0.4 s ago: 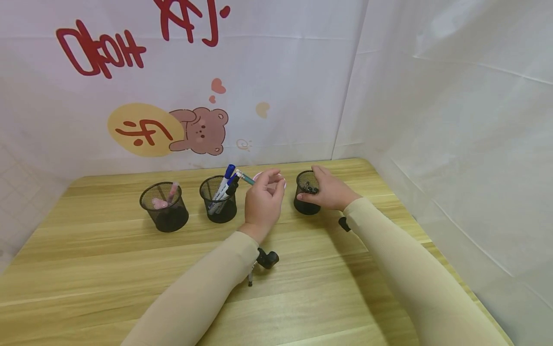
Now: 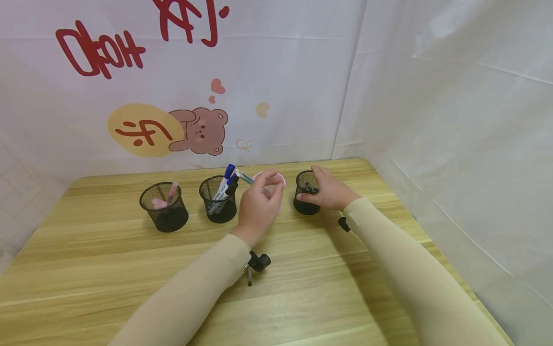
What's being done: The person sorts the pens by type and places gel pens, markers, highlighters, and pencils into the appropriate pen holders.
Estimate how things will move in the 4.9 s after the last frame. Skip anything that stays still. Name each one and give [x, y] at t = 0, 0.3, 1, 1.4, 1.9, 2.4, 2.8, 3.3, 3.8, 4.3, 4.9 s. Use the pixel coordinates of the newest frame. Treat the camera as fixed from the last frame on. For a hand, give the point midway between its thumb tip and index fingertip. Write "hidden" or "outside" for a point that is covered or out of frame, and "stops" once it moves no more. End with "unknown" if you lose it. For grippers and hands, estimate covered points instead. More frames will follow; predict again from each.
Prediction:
black gel pen: [250, 275] [250, 275] [250, 275] [250, 275] [247, 255] [248, 257] [249, 257] [249, 256] [247, 256] [245, 254] [246, 249]
left hand: [280, 179] [275, 186] [262, 213] [256, 226] [254, 235] [254, 236] [254, 237] [254, 236] [252, 237] [250, 233] [253, 226]

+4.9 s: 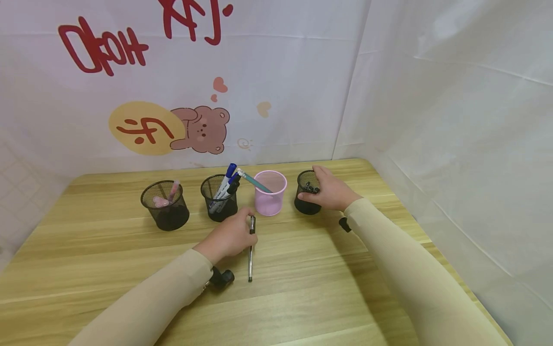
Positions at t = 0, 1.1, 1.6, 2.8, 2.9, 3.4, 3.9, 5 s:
black gel pen: [251, 248] [263, 232] [267, 219] [268, 178] [268, 177] [278, 171] [284, 174] [304, 182]
left hand: [254, 226] [263, 208] [263, 197] [254, 168] [255, 167] [262, 163] [268, 165] [280, 171]

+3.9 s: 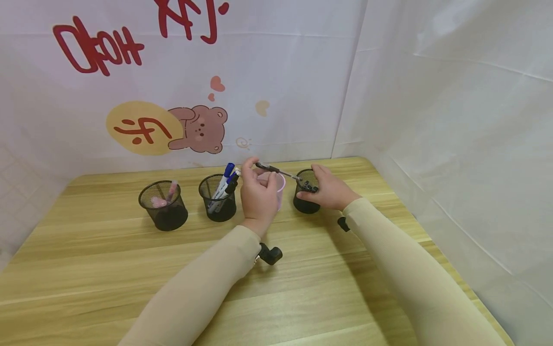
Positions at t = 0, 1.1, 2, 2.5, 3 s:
black gel pen: [282, 173] [302, 181] stops
left hand: [265, 164] [278, 170] [283, 179] [280, 188] unknown

